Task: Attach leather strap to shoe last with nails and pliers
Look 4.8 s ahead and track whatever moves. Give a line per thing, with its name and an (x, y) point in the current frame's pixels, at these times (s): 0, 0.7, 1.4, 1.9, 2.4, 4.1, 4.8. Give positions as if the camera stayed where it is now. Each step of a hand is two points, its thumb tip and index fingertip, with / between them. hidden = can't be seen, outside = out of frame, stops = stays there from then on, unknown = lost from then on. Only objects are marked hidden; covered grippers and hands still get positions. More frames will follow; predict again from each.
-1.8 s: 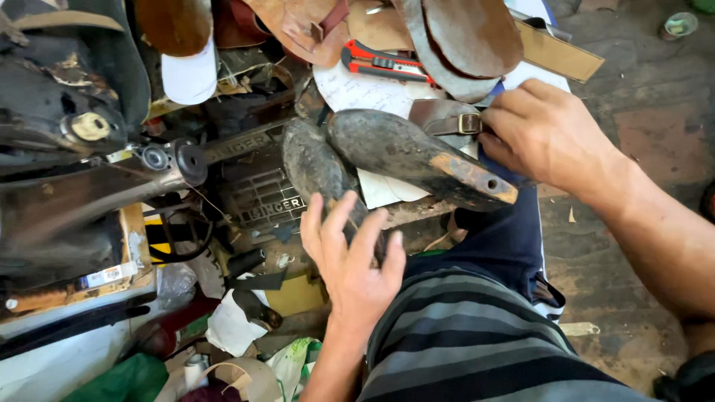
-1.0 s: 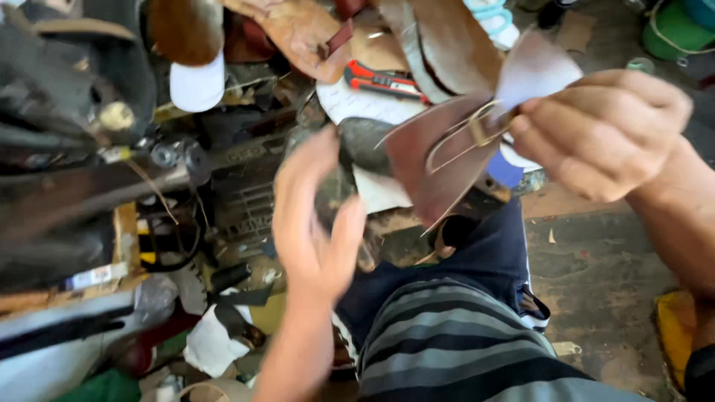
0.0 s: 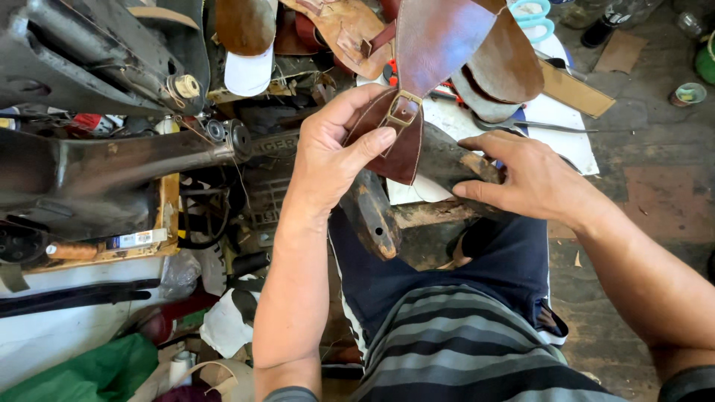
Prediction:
brown leather strap with buckle: (411, 98) (290, 107) (382, 145) (380, 110) (308, 147) (312, 141) (290, 34)
brown leather strap with buckle: (289, 38) (289, 38) (289, 38) (289, 38) (289, 38) (296, 29) (336, 60)
dark worn shoe last: (447, 165) (433, 152) (444, 152) stops
left hand: (393, 134)/(391, 90) (284, 143)/(278, 97) (359, 160)/(359, 131) (348, 123)/(363, 99) (287, 160)/(285, 138) (298, 158)/(294, 137) (295, 55)/(280, 37)
right hand: (459, 190)/(461, 145) (459, 194)/(458, 143) (460, 156)/(456, 105) (329, 9)/outside unknown

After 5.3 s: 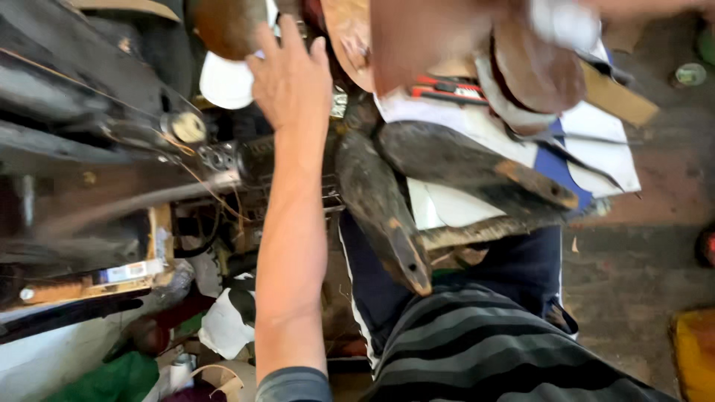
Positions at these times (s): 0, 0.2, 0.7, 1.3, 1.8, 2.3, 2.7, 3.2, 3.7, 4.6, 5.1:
brown leather strap with buckle: (419, 125) (460, 159) (447, 151) (648, 251) (572, 259) (565, 281) (560, 285) (556, 287) (545, 283) (529, 282) (532, 287)
dark worn shoe last: (469, 165) (469, 165) (479, 171) (549, 217) (521, 291) (536, 319) (530, 318) (518, 316) (510, 312) (511, 314) (518, 318)
left hand: (322, 47)/(288, 23) (350, 91)/(338, 71) (425, 211)/(399, 174) (551, 227)/(533, 193) (505, 258)/(473, 228) (512, 285)/(499, 271) (492, 280)/(487, 271) (483, 281)/(476, 276) (474, 274)/(470, 270) (477, 278)/(467, 272) (479, 282)/(469, 278)

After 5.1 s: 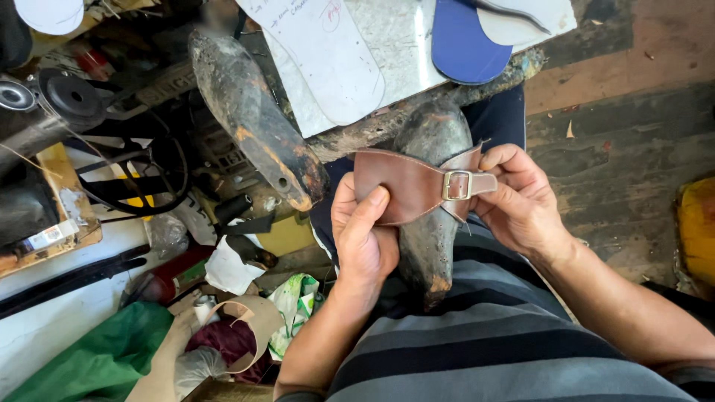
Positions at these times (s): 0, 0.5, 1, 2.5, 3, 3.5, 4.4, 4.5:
brown leather strap with buckle: (425, 186) (423, 187) (420, 188) (416, 189) (411, 189) (410, 191) (426, 184) (427, 181)
dark worn shoe last: (430, 223) (427, 222) (424, 220) (423, 223) (416, 220) (415, 220) (427, 216) (427, 215)
left hand: (380, 192)/(371, 189) (377, 192)/(372, 191) (372, 189)/(371, 187) (370, 193)/(366, 196) (366, 191)/(363, 196) (364, 194)/(360, 198) (375, 179)/(362, 162) (378, 179)/(365, 160)
right hand: (480, 185)/(485, 164) (478, 189)/(484, 168) (472, 188)/(475, 164) (476, 188)/(480, 169) (463, 184)/(468, 161) (459, 198)/(455, 168) (444, 211)/(453, 164) (445, 207)/(452, 159)

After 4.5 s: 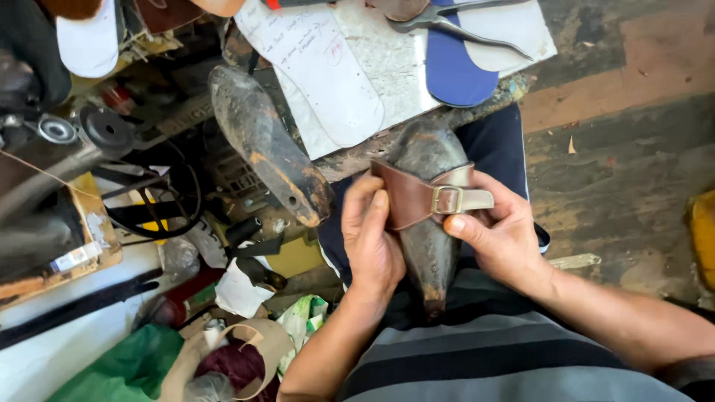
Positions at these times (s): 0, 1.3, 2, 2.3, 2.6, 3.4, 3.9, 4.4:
brown leather strap with buckle: (427, 197) (409, 241) (395, 292) (404, 297) (404, 300) (415, 293) (419, 303) (420, 304)
dark worn shoe last: (429, 229) (386, 207) (364, 238) (368, 240) (373, 238) (383, 240) (391, 247) (394, 248)
left hand: (381, 196)/(368, 179) (419, 263)/(392, 160) (372, 295)/(384, 206) (376, 302)/(391, 209) (380, 298)/(395, 209) (392, 292)/(397, 212) (393, 303)/(406, 221) (394, 308)/(410, 221)
right hand: (445, 220)/(450, 176) (410, 257)/(432, 215) (411, 284)/(394, 251) (417, 270)/(402, 250) (429, 277)/(398, 259) (428, 276)/(437, 280) (431, 290)/(408, 192) (430, 288)/(413, 222)

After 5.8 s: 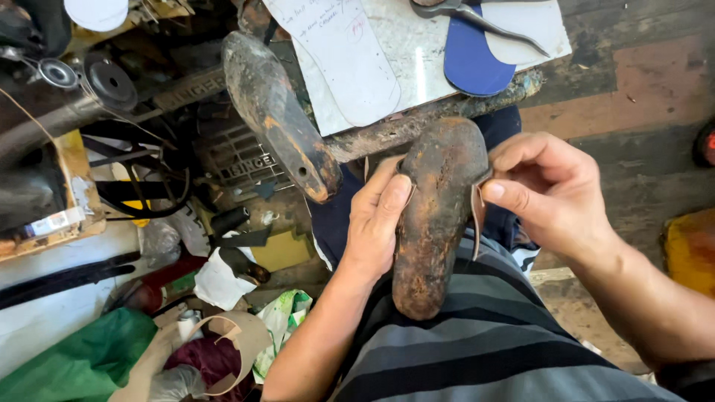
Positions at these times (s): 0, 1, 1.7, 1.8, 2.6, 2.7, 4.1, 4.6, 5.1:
brown leather strap with buckle: (478, 207) (446, 216) (437, 214) hidden hidden hidden hidden hidden hidden
dark worn shoe last: (436, 212) (423, 191) (432, 197) (439, 187) (409, 201) (392, 210) (372, 210) (406, 191) (397, 198)
colorful paper packet of nails: hidden hidden hidden hidden hidden hidden outside outside (371, 20)
left hand: (402, 182)/(420, 155) (468, 235)/(392, 182) (434, 224)/(420, 180) (442, 218)/(431, 175) (447, 201)/(432, 178) (447, 201)/(434, 174) (419, 179)/(419, 162) (448, 186)/(425, 167) (438, 188)/(415, 168)
right hand: (488, 187)/(498, 173) (439, 192)/(479, 194) (443, 204)/(468, 215) (452, 197)/(475, 204) (480, 189)/(459, 158) unknown

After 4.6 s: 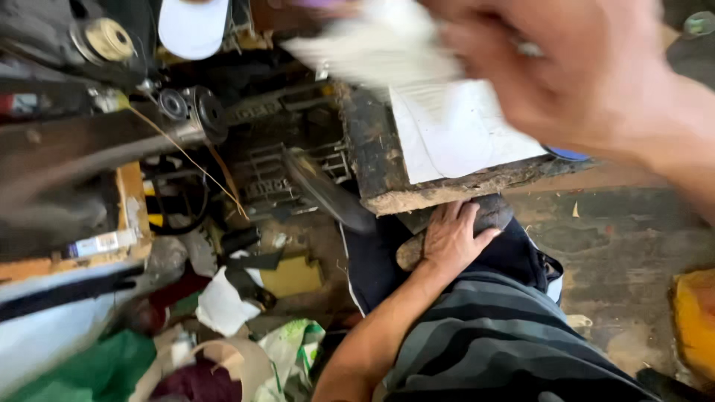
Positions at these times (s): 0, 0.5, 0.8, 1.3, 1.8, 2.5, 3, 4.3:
colorful paper packet of nails: (380, 47) (472, 77) (470, 88) (485, 81) (496, 74) (477, 73) (486, 65) (489, 100)
right hand: (450, 27)/(454, 58) (525, 84)/(520, 82) (498, 114)/(504, 73) (525, 75)/(504, 77) (543, 69)/(519, 70) (535, 59)/(509, 59) (536, 41)/(523, 50) (530, 100)/(507, 71)

